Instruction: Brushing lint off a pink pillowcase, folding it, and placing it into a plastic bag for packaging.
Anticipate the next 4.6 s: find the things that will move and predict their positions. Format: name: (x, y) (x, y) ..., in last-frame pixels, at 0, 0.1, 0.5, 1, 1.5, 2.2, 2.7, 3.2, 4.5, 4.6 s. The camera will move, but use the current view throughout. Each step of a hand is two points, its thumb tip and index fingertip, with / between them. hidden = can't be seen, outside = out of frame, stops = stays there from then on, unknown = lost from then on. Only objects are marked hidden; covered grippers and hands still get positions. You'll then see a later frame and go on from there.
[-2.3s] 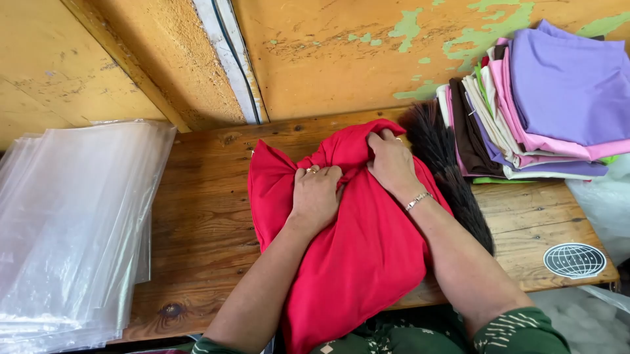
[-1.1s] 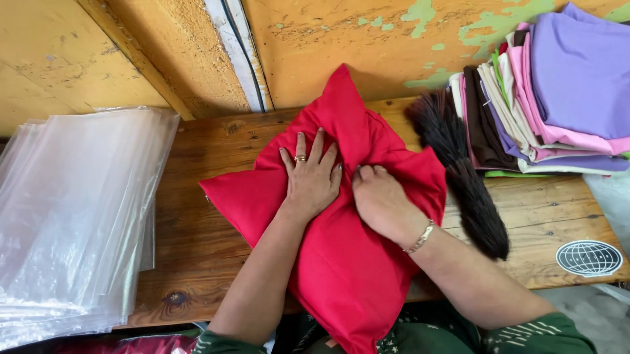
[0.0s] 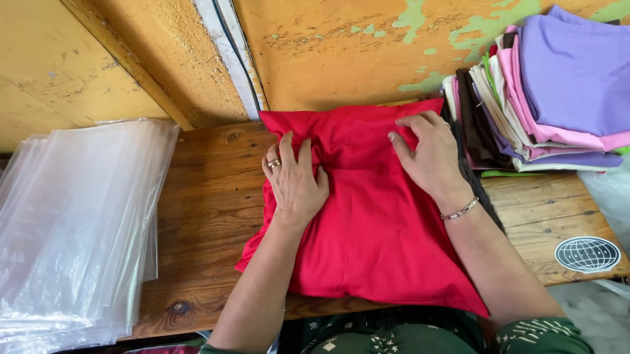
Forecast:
pinkish-red pillow: (362, 205) (361, 203) (362, 212) (367, 209) (367, 213) (365, 191) (363, 200) (349, 202) (341, 187) (344, 188)
left hand: (320, 172)/(308, 144) (325, 179)/(323, 144) (355, 193)/(352, 187) (340, 191)/(343, 144) (342, 195)/(352, 174) (325, 173)/(330, 152) (328, 176)/(331, 159) (339, 189)/(326, 153) (337, 231)/(319, 192) (360, 234)/(333, 195)
right hand: (393, 135)/(398, 124) (392, 150)/(420, 139) (347, 169)/(371, 138) (395, 155)/(409, 130) (355, 183)/(367, 136) (405, 142)/(420, 104) (397, 138)/(397, 112) (353, 175)/(349, 149) (392, 259)/(393, 214) (385, 250)/(381, 211)

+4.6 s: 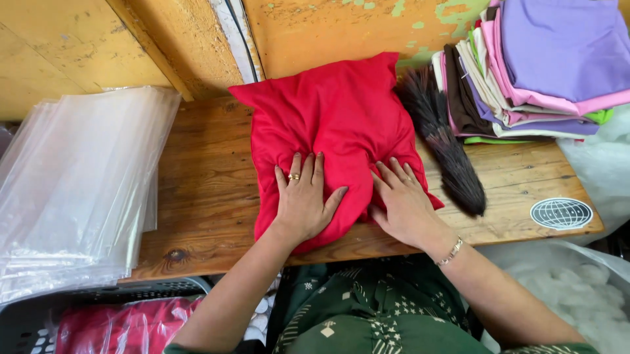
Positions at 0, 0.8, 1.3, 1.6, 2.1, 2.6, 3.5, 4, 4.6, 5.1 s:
pinkish-red pillow: (332, 148) (334, 166) (339, 163) (337, 167) (335, 164) (336, 163) (333, 189) (342, 186) (339, 184) (335, 180)
dark feather duster: (441, 141) (456, 122) (388, 119) (337, 117) (327, 93) (427, 107) (372, 72) (410, 130) (398, 111) (316, 126)
left hand: (345, 188)/(321, 154) (342, 214)/(339, 215) (350, 189)/(338, 154) (355, 194)/(343, 157) (347, 195)/(310, 147) (346, 179)/(323, 149) (353, 240)/(354, 230) (323, 155)/(302, 130) (328, 161)/(301, 128) (300, 158)/(269, 122)
right hand: (370, 209)/(367, 172) (496, 172)/(491, 148) (450, 160)/(433, 141) (410, 175)/(386, 151) (385, 128)/(373, 117) (457, 141)/(454, 130) (431, 127)/(436, 110) (463, 181)/(452, 162) (450, 150)/(436, 135) (374, 154)/(369, 151)

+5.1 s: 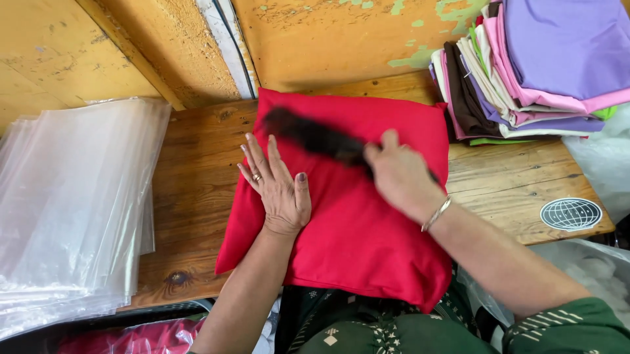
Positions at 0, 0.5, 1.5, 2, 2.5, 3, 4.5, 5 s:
pinkish-red pillow: (343, 195) (345, 199) (350, 206) (345, 193) (349, 191) (362, 214) (353, 190) (361, 214)
dark feather duster: (320, 138) (343, 166) (340, 95) (439, 116) (407, 142) (374, 182) (444, 124) (374, 151)
left hand: (306, 173)/(271, 137) (314, 165)/(285, 143) (320, 230)/(304, 234) (342, 190)/(313, 161) (340, 198)/(306, 173) (306, 179)/(285, 158) (323, 182)/(293, 183) (308, 173)/(297, 155)
right hand: (380, 163)/(373, 159) (413, 205)/(394, 186) (393, 138)/(404, 112) (478, 171)/(469, 157) (467, 199)/(452, 181) (419, 232)/(426, 197) (484, 184)/(477, 171) (434, 211)/(432, 191)

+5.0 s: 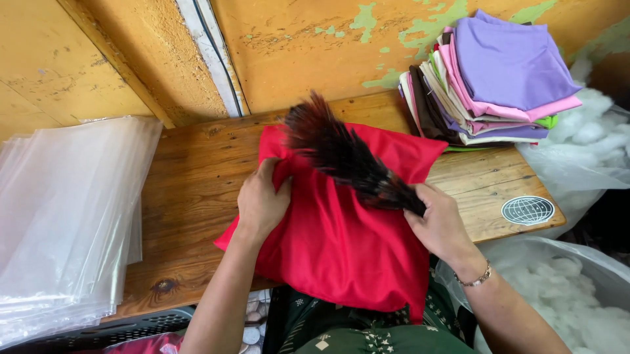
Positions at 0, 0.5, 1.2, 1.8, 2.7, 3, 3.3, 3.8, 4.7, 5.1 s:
pinkish-red pillow: (340, 216) (339, 206) (343, 203) (347, 214) (354, 212) (354, 209) (354, 212) (332, 202) (334, 201) (332, 191)
dark feather duster: (349, 159) (333, 141) (414, 129) (347, 180) (283, 154) (411, 129) (402, 135) (334, 123) (387, 142) (321, 204)
left hand: (290, 179)/(279, 164) (288, 171)/(272, 154) (314, 169)/(274, 144) (316, 179)/(304, 149) (352, 209)/(346, 188) (338, 190)/(332, 164) (314, 167)/(282, 135) (299, 167)/(276, 142) (324, 185)/(306, 157) (300, 189)/(271, 142)
right hand: (406, 212)/(403, 193) (393, 188)/(387, 168) (453, 183)/(448, 163) (400, 217)/(411, 216) (356, 179)/(344, 168) (445, 170)/(443, 162) (413, 192)/(423, 161) (384, 168)/(374, 151) (436, 188)/(424, 173) (390, 259)/(366, 226)

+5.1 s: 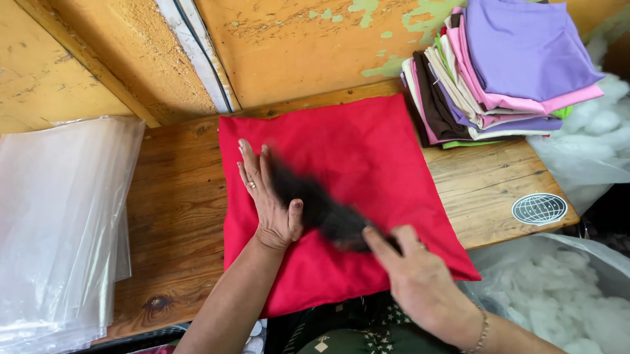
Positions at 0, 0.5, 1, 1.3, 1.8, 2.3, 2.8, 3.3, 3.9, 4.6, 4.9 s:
pinkish-red pillow: (333, 202) (331, 204) (331, 198) (331, 198) (331, 196) (333, 197) (331, 202) (330, 200) (321, 201) (317, 210) (331, 219)
dark feather duster: (320, 208) (418, 142) (445, 152) (351, 234) (342, 219) (298, 218) (364, 126) (401, 135) (384, 145) (366, 173) (307, 251)
left hand: (297, 201)/(263, 149) (302, 192)/(272, 145) (299, 191)/(272, 145) (286, 189)/(260, 146) (278, 187)/(258, 145) (341, 198)/(315, 155) (344, 201)/(317, 157) (328, 180)/(308, 151) (334, 213)/(286, 187) (339, 185)/(307, 154) (375, 244)/(380, 201)
right hand: (395, 266)/(369, 231) (457, 216)/(444, 184) (488, 208)/(475, 185) (436, 265)/(407, 240) (428, 249)/(398, 220) (387, 231)/(358, 219) (430, 196)/(410, 165) (448, 199)/(438, 175) (414, 201)/(417, 177) (430, 230)/(423, 207) (397, 237)/(375, 231)

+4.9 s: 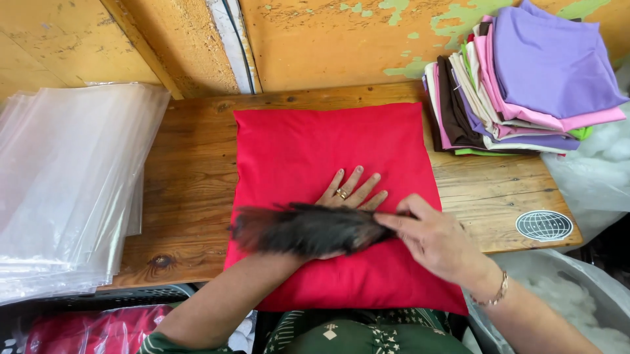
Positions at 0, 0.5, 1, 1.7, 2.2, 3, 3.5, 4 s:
pinkish-red pillow: (337, 205) (336, 205) (339, 206) (336, 204) (338, 208) (355, 158) (352, 156) (348, 189)
dark feather duster: (310, 230) (283, 191) (292, 129) (327, 187) (379, 171) (370, 125) (422, 136) (439, 132)
left hand: (376, 234)/(387, 193) (375, 228)/(381, 198) (373, 226)/(378, 195) (374, 226)/(380, 199) (320, 188)/(273, 150) (327, 149)/(305, 116) (342, 171)/(322, 141) (354, 234)/(353, 235)
right hand: (399, 229)/(378, 220) (360, 197)/(341, 187) (359, 157)/(347, 148) (401, 213)/(384, 199) (426, 221)/(446, 186) (420, 197)/(412, 171) (465, 196)/(454, 177) (497, 203)/(487, 177)

